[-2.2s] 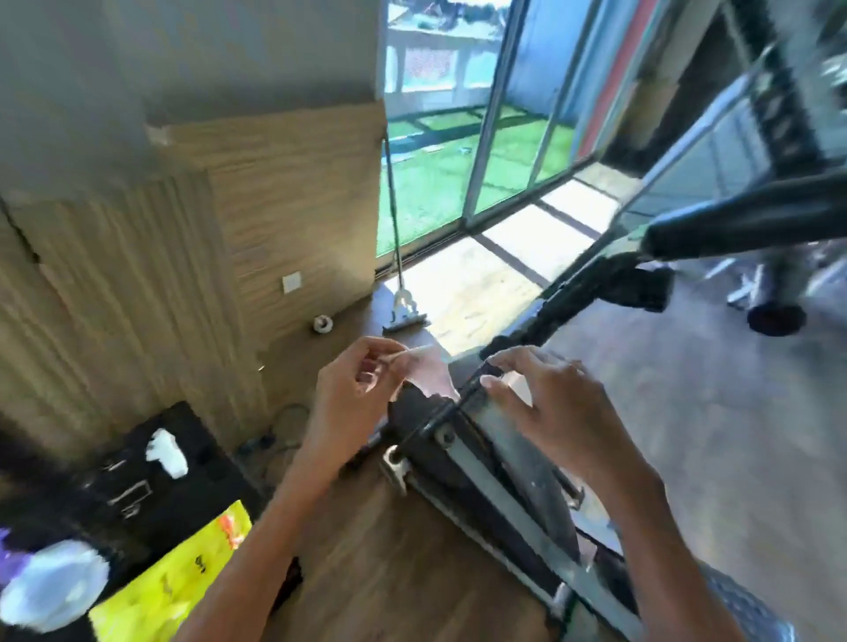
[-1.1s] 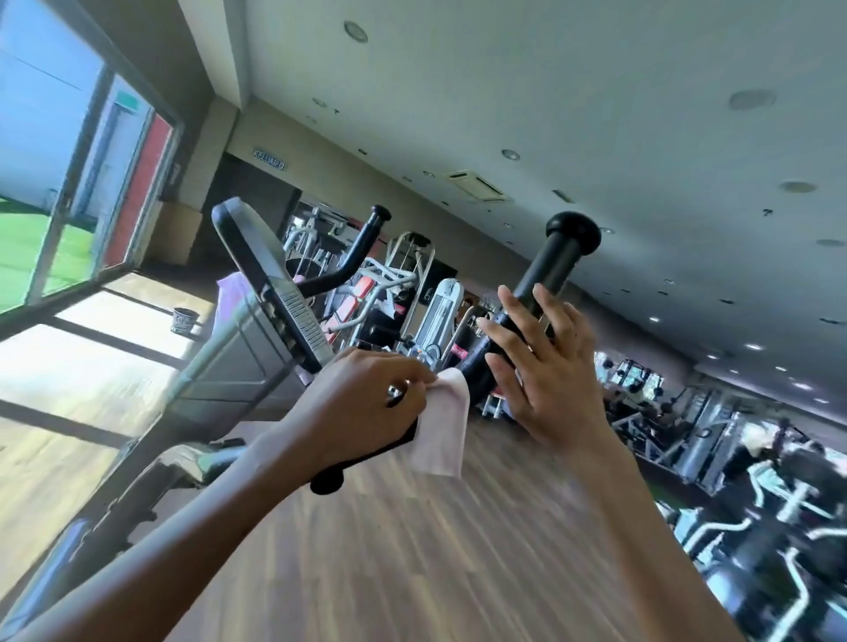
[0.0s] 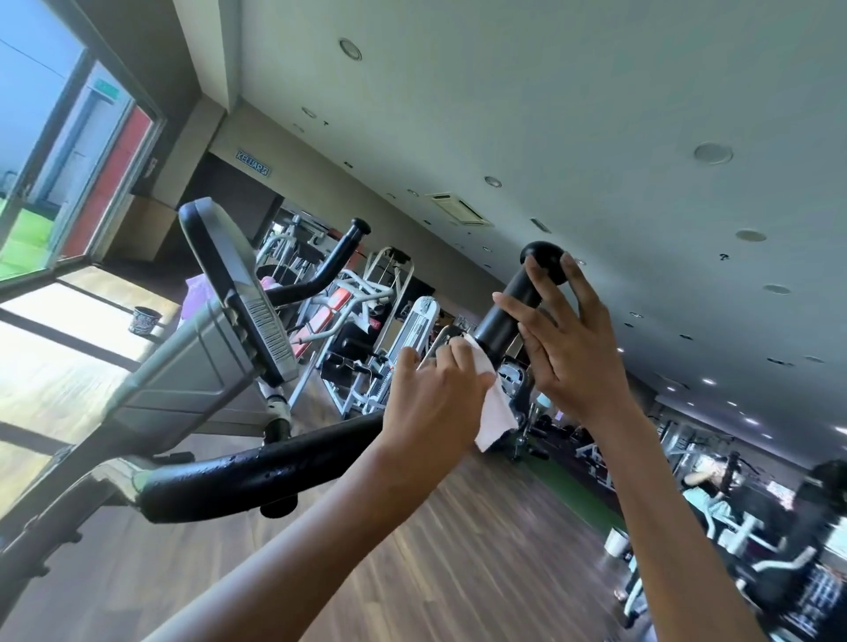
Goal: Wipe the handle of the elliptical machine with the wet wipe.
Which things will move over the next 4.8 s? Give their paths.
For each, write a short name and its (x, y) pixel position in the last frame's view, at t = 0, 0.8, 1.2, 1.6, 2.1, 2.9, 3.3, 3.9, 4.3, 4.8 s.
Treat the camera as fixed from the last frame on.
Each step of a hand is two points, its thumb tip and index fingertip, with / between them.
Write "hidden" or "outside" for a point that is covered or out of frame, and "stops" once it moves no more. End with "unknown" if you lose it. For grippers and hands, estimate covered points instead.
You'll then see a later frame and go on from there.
white wet wipe: (490, 401) (258, 493) (213, 501) (212, 499) (178, 499) (183, 493) (314, 481) (486, 400) (496, 388) (315, 478)
left hand: (486, 369)/(455, 339) (269, 492)/(256, 445) (214, 495)/(200, 448) (221, 501)/(205, 454) (181, 509)/(179, 451) (215, 501)/(202, 450) (321, 468)/(282, 434) (485, 377)/(447, 346) (498, 361)/(462, 324) (337, 479)/(330, 416)
right hand: (524, 319)/(504, 291) (429, 401)/(418, 380) (421, 404)/(413, 391) (415, 407)/(407, 395) (411, 416)/(402, 397) (431, 380)/(440, 363) (429, 393)/(434, 368) (496, 313)/(498, 284) (508, 306)/(505, 282) (423, 413)/(426, 384)

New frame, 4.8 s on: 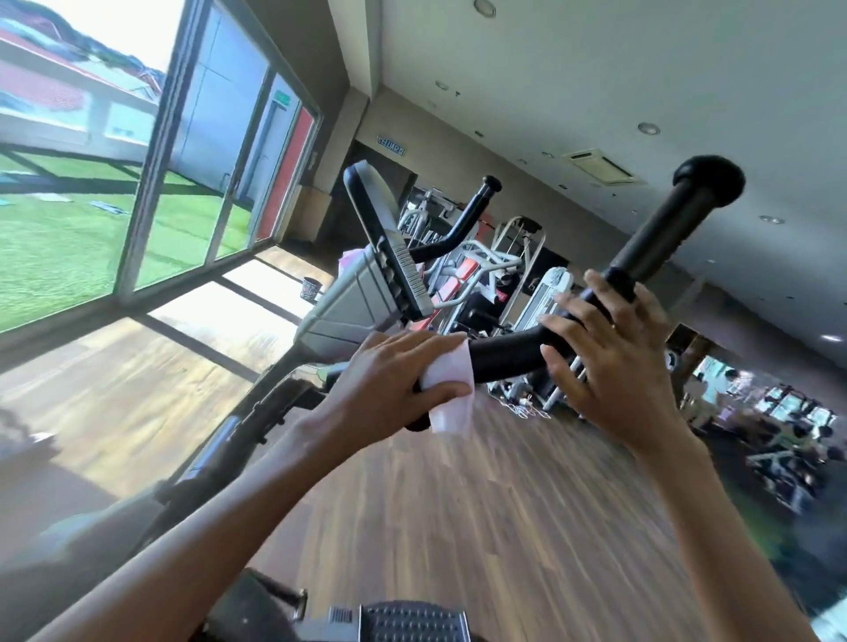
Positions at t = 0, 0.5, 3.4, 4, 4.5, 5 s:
white wet wipe: (450, 383) (210, 480) (308, 276) (365, 244) (439, 209) (465, 200)
left hand: (469, 384)/(463, 335) (220, 473)/(225, 467) (312, 275)/(314, 275) (373, 244)/(371, 235) (435, 224)/(438, 212) (461, 210)/(468, 204)
right hand: (550, 339)/(555, 315) (367, 453)/(369, 426) (313, 289)/(321, 297) (338, 241)/(344, 243) (396, 235)/(401, 231) (424, 247)/(429, 249)

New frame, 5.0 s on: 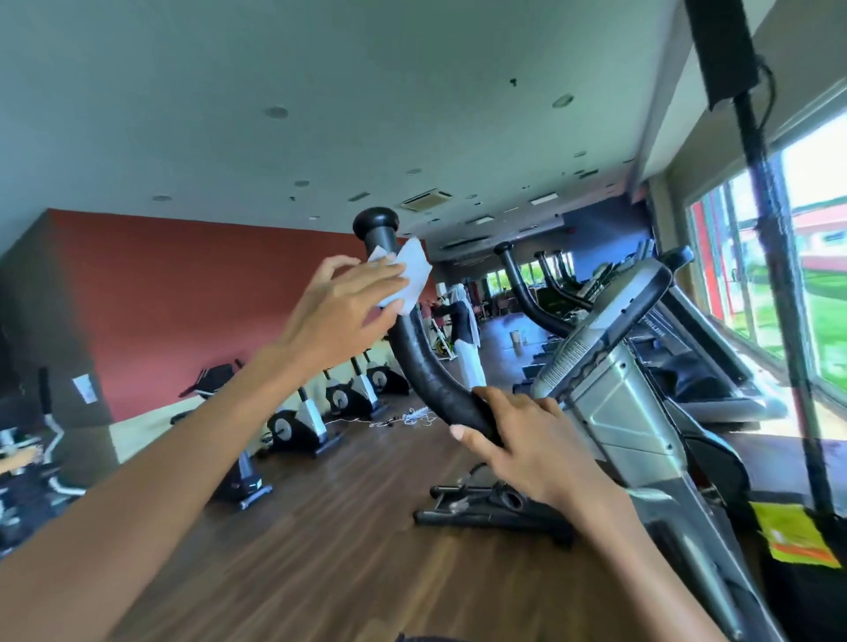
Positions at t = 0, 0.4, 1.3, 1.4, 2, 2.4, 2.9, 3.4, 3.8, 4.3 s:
white wet wipe: (405, 274) (415, 273) (432, 340) (434, 348) (435, 363) (444, 375) (459, 395) (482, 410) (494, 420) (510, 435)
right hand: (456, 423)/(472, 400) (470, 421)/(485, 400) (470, 428)/(487, 403) (472, 426)/(487, 397) (496, 455)/(503, 419) (501, 459)/(507, 420) (535, 473)/(543, 440) (555, 495)/(566, 456) (571, 491)/(565, 458) (611, 486)/(594, 494)

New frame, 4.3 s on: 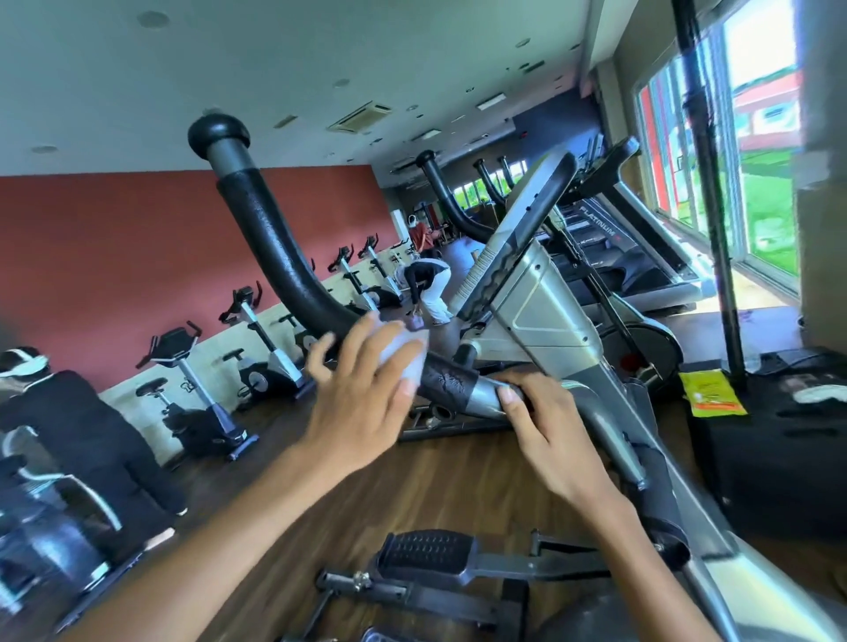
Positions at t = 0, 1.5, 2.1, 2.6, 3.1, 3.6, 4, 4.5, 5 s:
white wet wipe: (406, 355) (412, 384) (378, 363) (336, 348) (387, 602) outside outside (362, 525) (393, 420)
left hand: (403, 366)/(414, 342) (316, 312)/(331, 288) (313, 303)/(318, 280) (295, 290)/(311, 264) (325, 632)/(331, 602) outside outside (345, 547)/(354, 544) (408, 413)/(424, 412)
right hand: (504, 387)/(496, 396) (436, 397)/(444, 361) (386, 355)/(418, 324) (345, 342)/(375, 302) (387, 594)/(388, 553) outside outside (368, 516)/(363, 512) (392, 410)/(399, 411)

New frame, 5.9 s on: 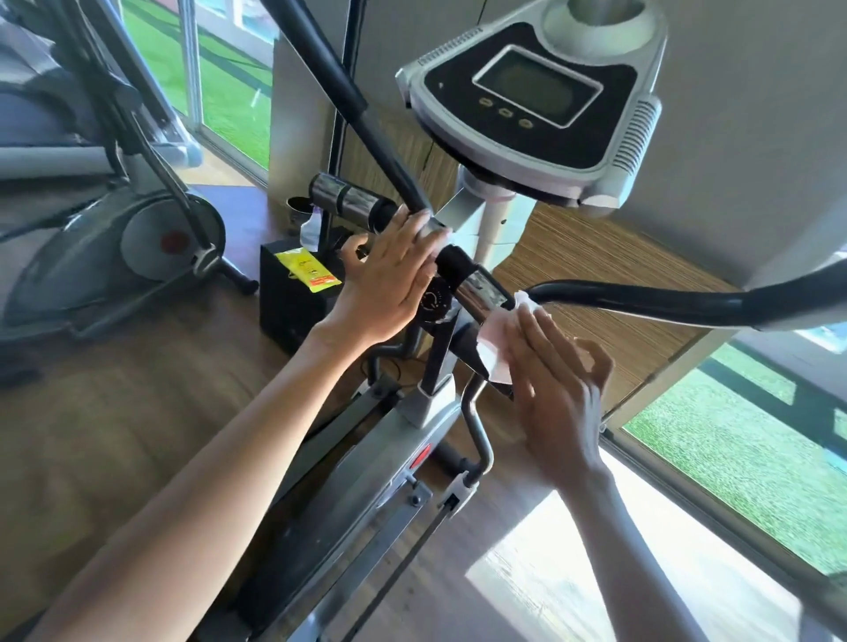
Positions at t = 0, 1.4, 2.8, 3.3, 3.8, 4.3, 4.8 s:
white wet wipe: (502, 339) (483, 319) (490, 319) (497, 322) (416, 242) (367, 206) (368, 200)
left hand: (425, 262)/(439, 232) (423, 258)/(443, 228) (423, 262)/(438, 228) (477, 320)/(498, 289) (405, 251)/(399, 227) (362, 220)/(363, 192) (362, 215)/(361, 182)
right hand: (526, 343)/(515, 318) (505, 337)/(489, 302) (504, 341)/(489, 307) (535, 325)/(516, 303) (479, 259)/(477, 252) (412, 266)/(420, 212) (417, 268)/(425, 215)

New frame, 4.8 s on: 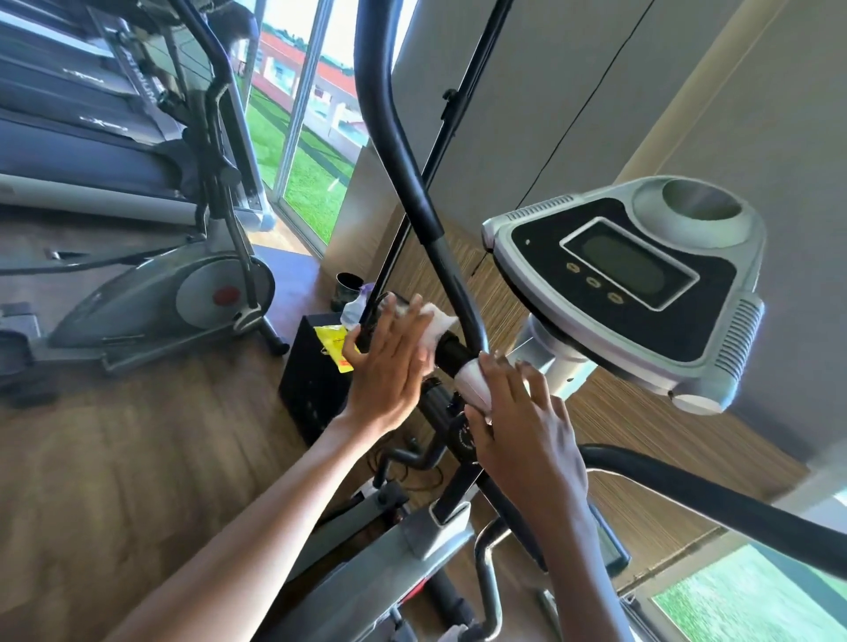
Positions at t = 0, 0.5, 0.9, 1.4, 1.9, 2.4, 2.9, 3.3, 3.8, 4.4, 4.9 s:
white wet wipe: (431, 328) (435, 335) (389, 309) (404, 316) (393, 315) (389, 330) (379, 322) (253, 639) outside outside outside
left hand: (423, 344)/(427, 309) (430, 348)/(433, 312) (393, 319)/(399, 286) (405, 334)/(413, 300) (407, 326)/(414, 300) (393, 310)/(406, 294) (367, 315)/(374, 307) (270, 589)/(279, 583) outside outside outside
right hand: (472, 415)/(490, 361) (471, 410)/(490, 358) (474, 413)/(493, 363) (474, 413)/(492, 363) (475, 411)/(492, 363) (474, 408)/(492, 360) (475, 406)/(493, 361) outside outside outside outside

